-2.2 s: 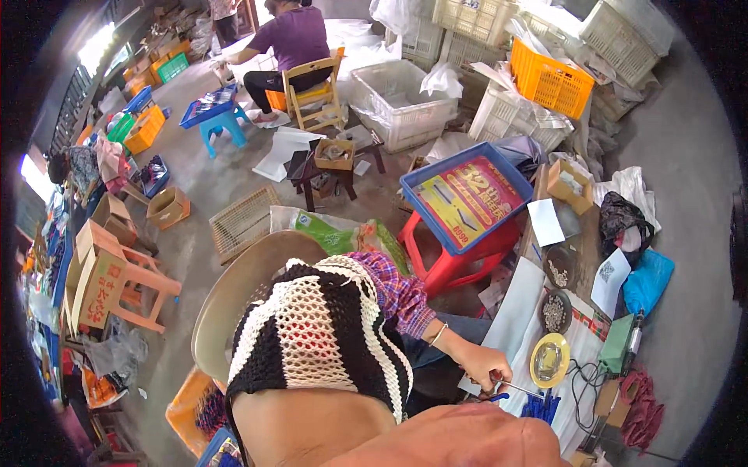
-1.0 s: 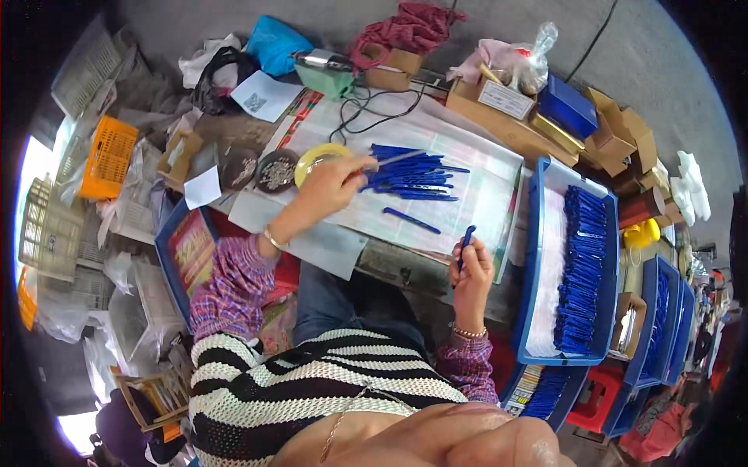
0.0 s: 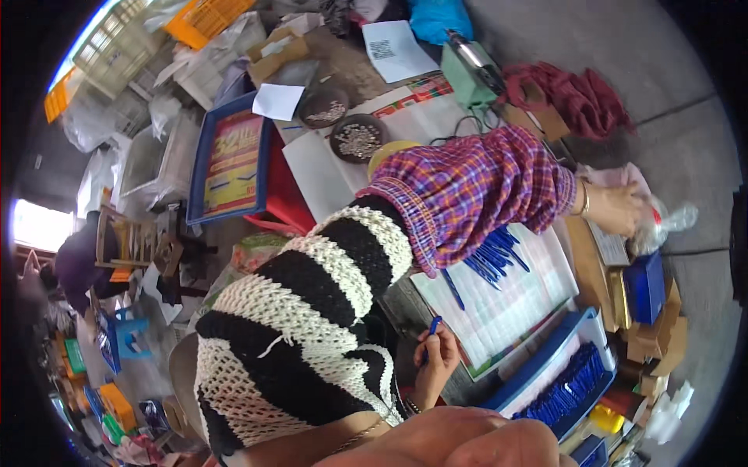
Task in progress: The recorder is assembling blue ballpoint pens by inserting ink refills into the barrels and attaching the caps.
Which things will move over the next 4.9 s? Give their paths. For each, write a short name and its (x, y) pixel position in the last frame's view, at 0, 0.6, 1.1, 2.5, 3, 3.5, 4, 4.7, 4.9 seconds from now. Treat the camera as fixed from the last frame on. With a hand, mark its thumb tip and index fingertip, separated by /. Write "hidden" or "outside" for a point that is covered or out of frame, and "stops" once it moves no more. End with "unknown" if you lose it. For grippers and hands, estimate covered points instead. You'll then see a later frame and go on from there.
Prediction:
blue plastic pen piece with hooked end: (431, 334) (429, 309) (432, 304) (427, 293) (432, 297) (419, 303) (416, 306) (416, 306) (422, 300)
left hand: (620, 230)/(623, 229) (403, 191)/(416, 191) (405, 189)/(417, 179) (415, 274)/(422, 273) (415, 267)/(425, 268) (422, 274)/(426, 272) (425, 282)/(426, 277) (417, 294)/(416, 287) (420, 290)/(419, 282)
right hand: (434, 335)/(432, 326) (434, 308)/(431, 301) (437, 304)/(433, 297) (423, 297)/(430, 288) (431, 296)/(431, 283) (430, 296)/(425, 283) (427, 300)/(423, 288) stops

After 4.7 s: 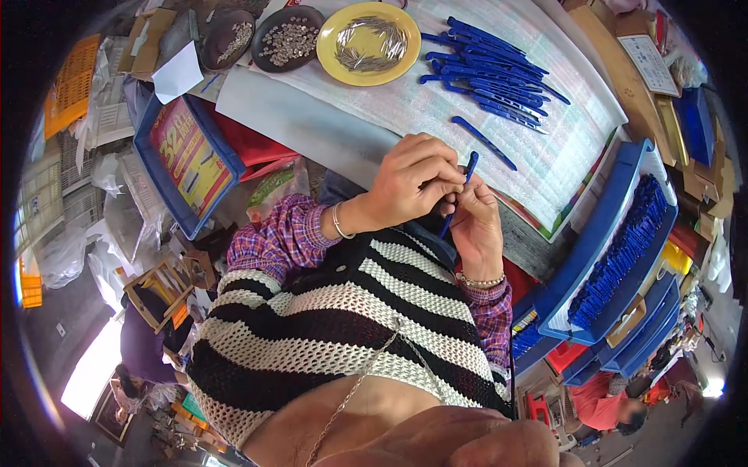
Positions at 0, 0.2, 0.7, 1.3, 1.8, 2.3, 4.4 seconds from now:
left hand: (455, 181)/(451, 175) (456, 174)/(451, 166) (454, 158)/(448, 156) (460, 167)/(453, 162) (461, 176)/(453, 174) (458, 169)/(450, 167) (455, 169)/(449, 166)

